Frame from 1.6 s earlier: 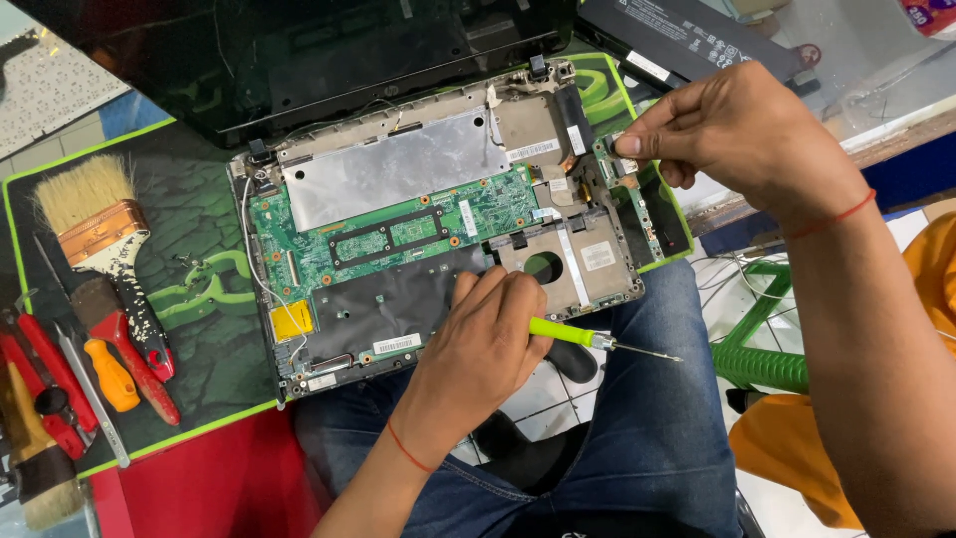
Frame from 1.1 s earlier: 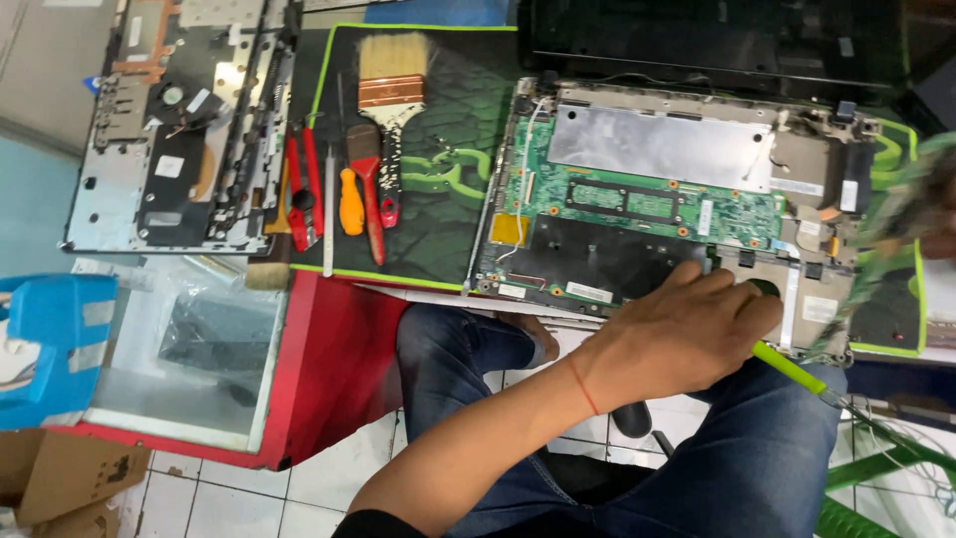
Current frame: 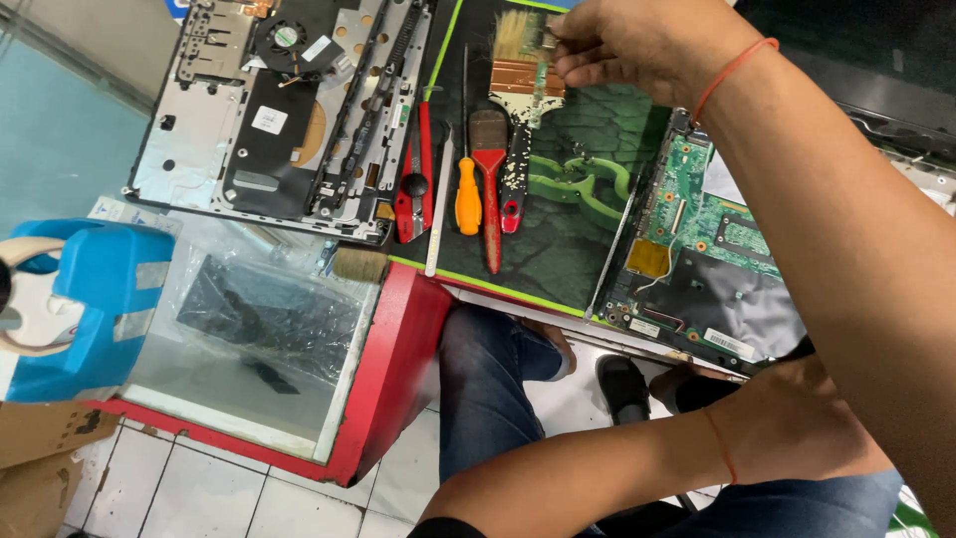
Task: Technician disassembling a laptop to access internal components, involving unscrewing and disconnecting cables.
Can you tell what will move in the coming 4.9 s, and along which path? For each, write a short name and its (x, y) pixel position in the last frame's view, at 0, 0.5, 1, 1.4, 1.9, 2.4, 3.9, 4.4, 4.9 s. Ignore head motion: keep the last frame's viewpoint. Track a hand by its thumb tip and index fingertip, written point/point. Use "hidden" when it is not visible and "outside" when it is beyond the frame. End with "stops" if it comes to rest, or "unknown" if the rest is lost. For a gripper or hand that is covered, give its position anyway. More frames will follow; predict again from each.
small narrow green circuit board: (544, 63) (291, 106) (269, 156) stops
lime green screwdriver: hidden hidden hidden (909, 439) outside outside hidden hidden hidden
left hand: (877, 414)/(852, 441) (816, 390)/(818, 400) unknown
right hand: (558, 24)/(556, 46) (323, 57)/(331, 76) (322, 51)/(338, 79) (890, 150)/(847, 142) outside/(947, 461) (927, 460)/(893, 461) (911, 457)/(903, 476) (889, 463)/(886, 465) (894, 482)/(949, 520)

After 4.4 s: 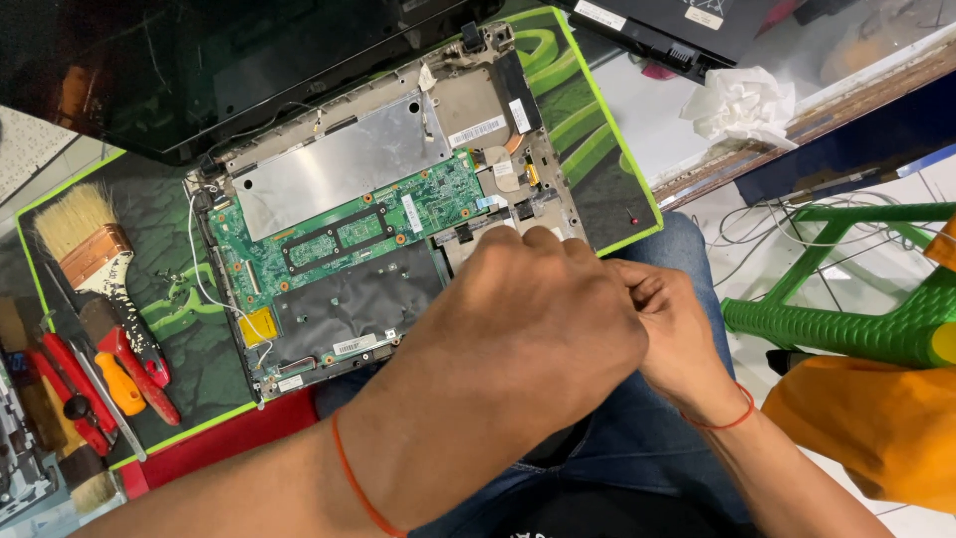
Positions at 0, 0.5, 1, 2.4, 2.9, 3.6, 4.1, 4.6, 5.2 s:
orange-handled screwdriver: (118, 381) (118, 381) (118, 381) (118, 381) (118, 381) (87, 375) outside (302, 361) (521, 237)
left hand: (570, 323)/(561, 354) (604, 314)/(626, 310) (560, 295)/(575, 292) outside unknown
right hand: (592, 298)/(585, 304) (619, 303)/(658, 311) (594, 292)/(619, 310) (628, 237)/(622, 256) (666, 199)/(654, 201) (661, 205)/(654, 213) (626, 233)/(626, 254) (585, 267)/(583, 279) (584, 264)/(580, 282)

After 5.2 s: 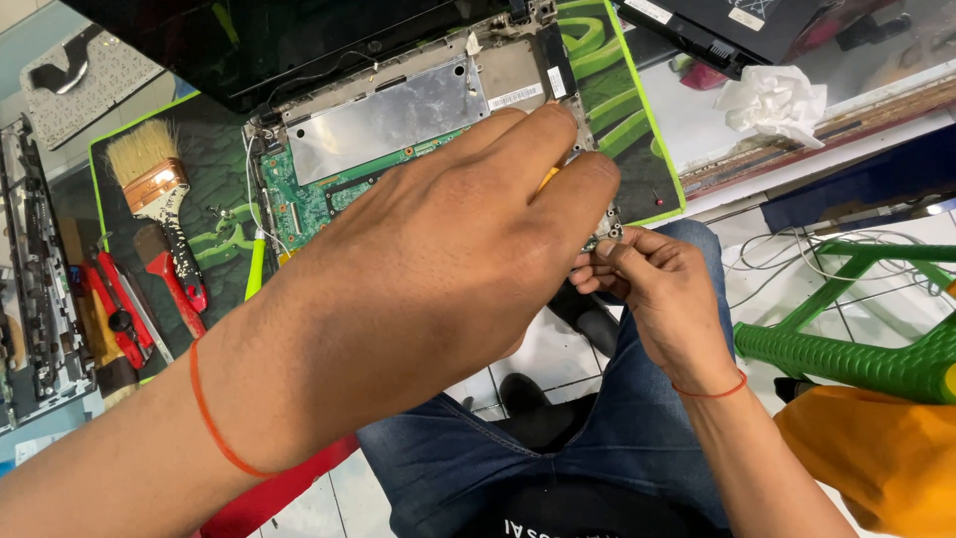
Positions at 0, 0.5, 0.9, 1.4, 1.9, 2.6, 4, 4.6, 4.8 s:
orange-handled screwdriver: (550, 176) hidden hidden hidden hidden hidden hidden (661, 174) (580, 166)
left hand: (513, 220)/(531, 252) (582, 241)/(560, 280) (623, 230)/(624, 243) (589, 191)/(584, 186) (559, 172)/(539, 153) (628, 171)/(631, 179) (533, 197)/(578, 94) (714, 176)/(618, 168) (655, 212)/(653, 211)
right hand: (600, 245)/(595, 261) (605, 254)/(606, 269) (593, 246)/(593, 262) (638, 266)/(638, 278) (646, 279)/(645, 291) (651, 279)/(648, 289) (601, 255)/(590, 268) (599, 262)/(585, 270) (602, 252)/(586, 261)

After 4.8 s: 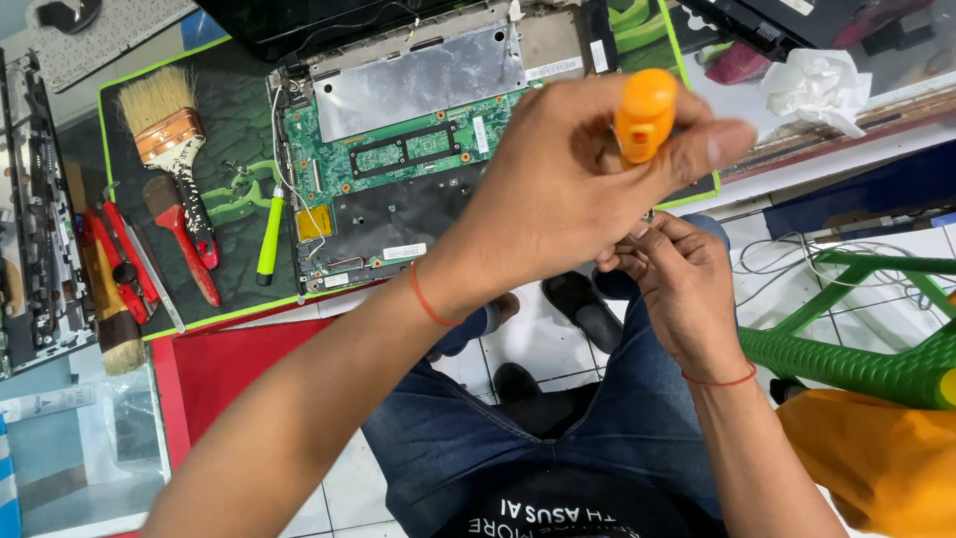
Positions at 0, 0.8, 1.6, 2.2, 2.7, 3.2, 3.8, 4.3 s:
orange-handled screwdriver: (644, 120) (706, 82) (453, 116) (511, 123) (562, 153) hidden hidden hidden
left hand: (739, 158)/(727, 163) (673, 180)/(646, 175) (536, 145)/(511, 113) (573, 166)/(528, 54) (600, 200)/(605, 85) (595, 211)/(672, 213) (553, 235)/(561, 267) (521, 250)/(513, 303)
right hand: (633, 228)/(615, 237) (630, 225)/(615, 235) (630, 226)/(622, 238) (629, 223)/(625, 241) (627, 225)/(624, 241) (625, 231)/(628, 247) (629, 242)/(650, 272) (627, 233)/(628, 243)

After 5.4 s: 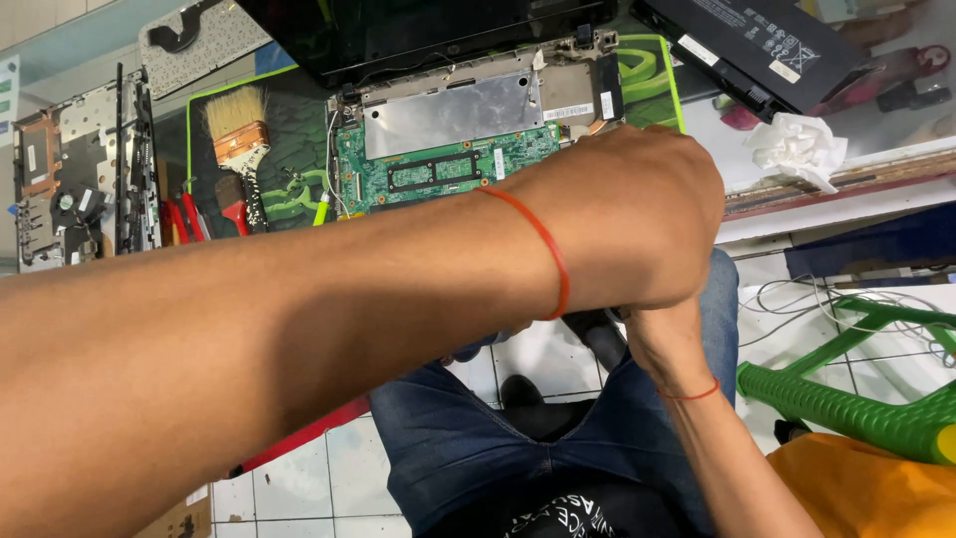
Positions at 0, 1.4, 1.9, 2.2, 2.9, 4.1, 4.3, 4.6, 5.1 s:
orange-handled screwdriver: hidden hidden hidden hidden hidden hidden (582, 173) (597, 143) (572, 164)
left hand: (641, 249)/(628, 259) (631, 212)/(621, 224) (614, 180)/(616, 198) (593, 185)/(590, 201) (587, 198)/(625, 164) (646, 200)/(631, 150) (648, 181)/(597, 152) (602, 190)/(612, 186) (591, 212)/(592, 205)
right hand: (623, 260)/(648, 284) (622, 247)/(644, 277) (628, 248)/(627, 263) (626, 247)/(630, 262) (627, 243)/(624, 260) (627, 243)/(624, 259) (628, 241)/(625, 256) (625, 237)/(621, 249) (625, 234)/(622, 248)

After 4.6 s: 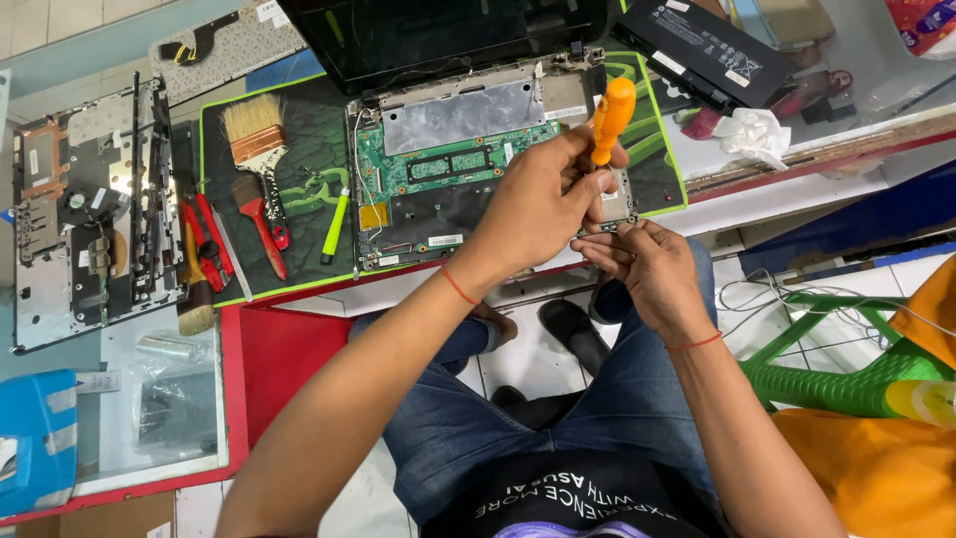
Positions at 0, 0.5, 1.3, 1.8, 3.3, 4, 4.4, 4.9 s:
orange-handled screwdriver: (611, 123) (591, 141) (478, 129) (217, 187) stops
metal tweezers: (233, 256) (233, 256) (233, 256) hidden (213, 258) (549, 260) (562, 264) (557, 285)
left hand: (611, 167)/(618, 164) (601, 187)/(601, 183) (486, 202)/(482, 213) (249, 230)/(239, 222) (242, 295)/(217, 281) (535, 294)/(537, 264) (540, 298)/(544, 274) (559, 306)/(548, 304)
right hand: (618, 225)/(615, 236) (618, 222)/(616, 234) (624, 230)/(622, 237) (621, 228)/(627, 244) (623, 235)/(633, 249) (624, 223)/(614, 228) stops

